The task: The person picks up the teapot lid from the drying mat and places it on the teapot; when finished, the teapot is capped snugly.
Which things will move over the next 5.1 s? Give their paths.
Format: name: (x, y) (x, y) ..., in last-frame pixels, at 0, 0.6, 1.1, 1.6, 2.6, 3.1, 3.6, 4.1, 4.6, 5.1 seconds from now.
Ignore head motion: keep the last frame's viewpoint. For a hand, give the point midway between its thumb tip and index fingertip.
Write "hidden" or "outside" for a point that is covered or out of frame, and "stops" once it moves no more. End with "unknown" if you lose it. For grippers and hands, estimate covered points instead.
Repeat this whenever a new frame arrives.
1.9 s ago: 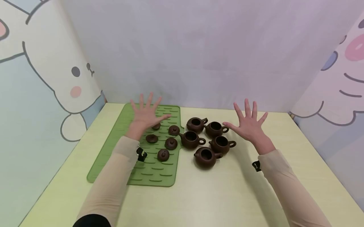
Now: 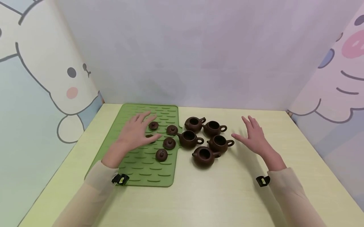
brown clay teapot lid: (162, 155) (162, 155) (162, 155) (162, 155) (162, 155) (162, 154) (166, 153) (173, 151) (183, 150) (193, 151)
left hand: (158, 126) (162, 141) (165, 147) (165, 151) (161, 154) (161, 154) (165, 153) (172, 151) (182, 150) (194, 150)
right hand: (240, 126) (239, 130) (236, 133) (232, 137) (221, 151) (219, 154) (215, 157) stops

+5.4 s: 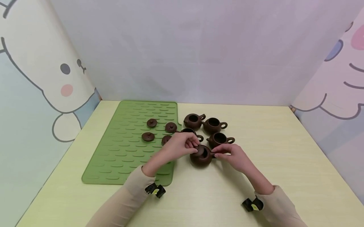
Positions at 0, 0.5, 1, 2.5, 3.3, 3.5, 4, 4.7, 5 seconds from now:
left hand: (198, 149) (202, 151) (203, 151) (177, 136) (171, 138) stops
right hand: (214, 155) (214, 155) (214, 156) (226, 146) (232, 141) (232, 140) (232, 139) (228, 141) (228, 141)

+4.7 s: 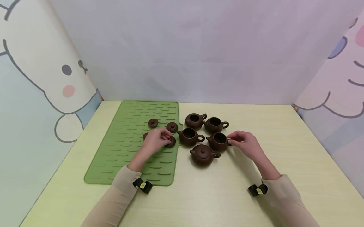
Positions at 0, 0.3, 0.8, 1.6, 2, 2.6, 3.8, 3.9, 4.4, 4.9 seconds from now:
brown clay teapot lid: (170, 142) (170, 142) (170, 136) (184, 132) (195, 130) (212, 133) (221, 138) stops
left hand: (171, 140) (170, 139) (170, 134) (184, 129) (195, 129) (213, 130) (223, 136) (223, 136) (213, 131) (196, 125)
right hand: (229, 140) (229, 141) (229, 140) (229, 140) (229, 140) (229, 140) (229, 140) (229, 140) (231, 136) (228, 131)

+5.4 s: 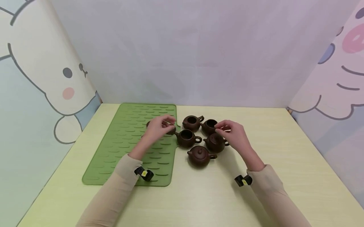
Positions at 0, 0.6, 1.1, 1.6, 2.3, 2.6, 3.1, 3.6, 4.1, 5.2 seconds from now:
brown clay teapot lid: (148, 138) (148, 138) (148, 138) (148, 138) (149, 138) (149, 138) (152, 135) (159, 133) (167, 131) (182, 132)
left hand: (175, 124) (156, 127) (147, 131) (145, 135) (147, 136) (147, 136) (151, 133) (158, 130) (166, 129) (182, 129)
right hand: (217, 129) (208, 127) (204, 131) (201, 135) (199, 139) stops

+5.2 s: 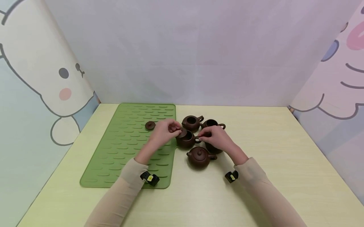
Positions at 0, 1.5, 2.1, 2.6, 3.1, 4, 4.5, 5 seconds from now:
brown clay teapot lid: (169, 130) (169, 130) (169, 130) (169, 130) (169, 130) (169, 129) (175, 121) (191, 118)
left hand: (181, 130) (181, 128) (174, 124) (172, 125) (171, 126) (169, 127) (174, 119) (191, 116)
right hand: (199, 139) (205, 133) (215, 127) (221, 125) stops

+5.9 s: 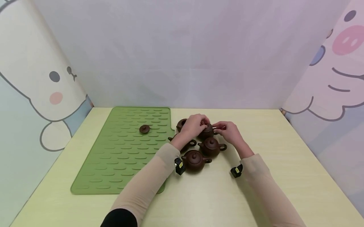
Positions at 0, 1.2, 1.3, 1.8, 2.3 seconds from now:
left hand: (209, 125) (195, 120) (193, 119) (181, 119) (169, 119)
right hand: (215, 129) (214, 125) (214, 124) (210, 120) (205, 119)

